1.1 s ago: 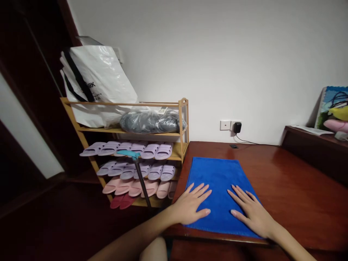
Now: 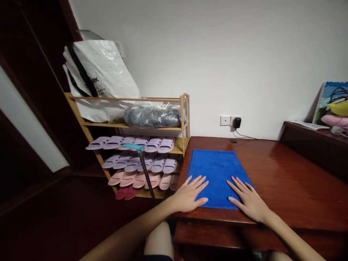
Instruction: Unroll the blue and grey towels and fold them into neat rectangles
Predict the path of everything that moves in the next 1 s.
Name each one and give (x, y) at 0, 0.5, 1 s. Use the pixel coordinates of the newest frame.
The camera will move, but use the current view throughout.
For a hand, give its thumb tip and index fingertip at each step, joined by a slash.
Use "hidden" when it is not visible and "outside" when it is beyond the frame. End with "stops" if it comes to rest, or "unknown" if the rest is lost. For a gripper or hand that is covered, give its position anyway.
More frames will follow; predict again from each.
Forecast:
folded blue towel: (217, 177) (217, 171) (215, 163)
left hand: (208, 201)/(210, 183) (207, 192)/(209, 176) (209, 179)/(209, 167)

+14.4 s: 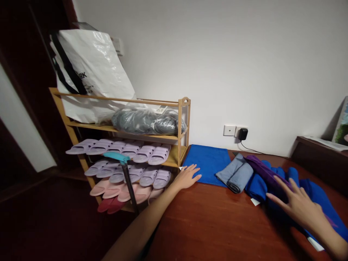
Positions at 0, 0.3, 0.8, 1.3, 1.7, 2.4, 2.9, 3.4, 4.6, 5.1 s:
grey towel: (237, 173) (237, 173) (238, 172) (296, 185) (281, 187) (293, 172) (240, 237) (251, 242) (243, 245) (250, 254)
purple towel: (283, 188) (288, 186) (339, 186) stops
rolled blue towel: (258, 184) (258, 184) (264, 182) (326, 192) (330, 200) stops
rolled blue towel: (277, 198) (283, 192) (306, 197) hidden hidden hidden hidden hidden hidden hidden
rolled blue towel: (321, 202) (324, 198) outside stops
left hand: (201, 176)/(201, 169) (201, 176)/(200, 169) (201, 177)/(200, 169) (200, 176)/(200, 168) (200, 176)/(200, 168) (200, 176)/(200, 168) (214, 207)/(217, 191) outside/(240, 256) unknown
right hand: (273, 197)/(278, 179) (283, 202)/(283, 186) (237, 185)/(234, 176) (315, 203)/(306, 193) (292, 207)/(296, 205) (311, 180)/(303, 182) outside/(254, 241) (289, 254)/(286, 255) outside/(277, 245) outside

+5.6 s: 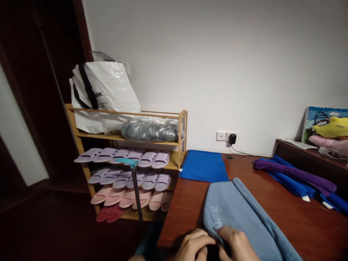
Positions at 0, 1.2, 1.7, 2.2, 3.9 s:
grey towel: (239, 217) (236, 219) (227, 219) (239, 227) (226, 204)
left hand: (208, 249)/(216, 245) (189, 184)/(191, 177) (208, 231)/(207, 207) (176, 224)/(184, 204) (178, 167)/(178, 164)
right hand: (220, 246)/(213, 245) (247, 234)/(240, 228) (253, 202)/(250, 200) (324, 228)/(325, 224) (285, 178)/(283, 180)

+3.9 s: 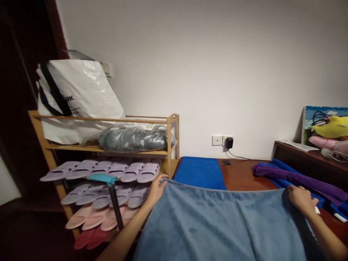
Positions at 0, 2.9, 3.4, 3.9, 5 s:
grey towel: (226, 225) (222, 227) (231, 223) (240, 242) (238, 248)
left hand: (167, 181)/(168, 178) (167, 188)/(165, 194) (183, 224)/(186, 202) outside/(187, 241) outside/(189, 240)

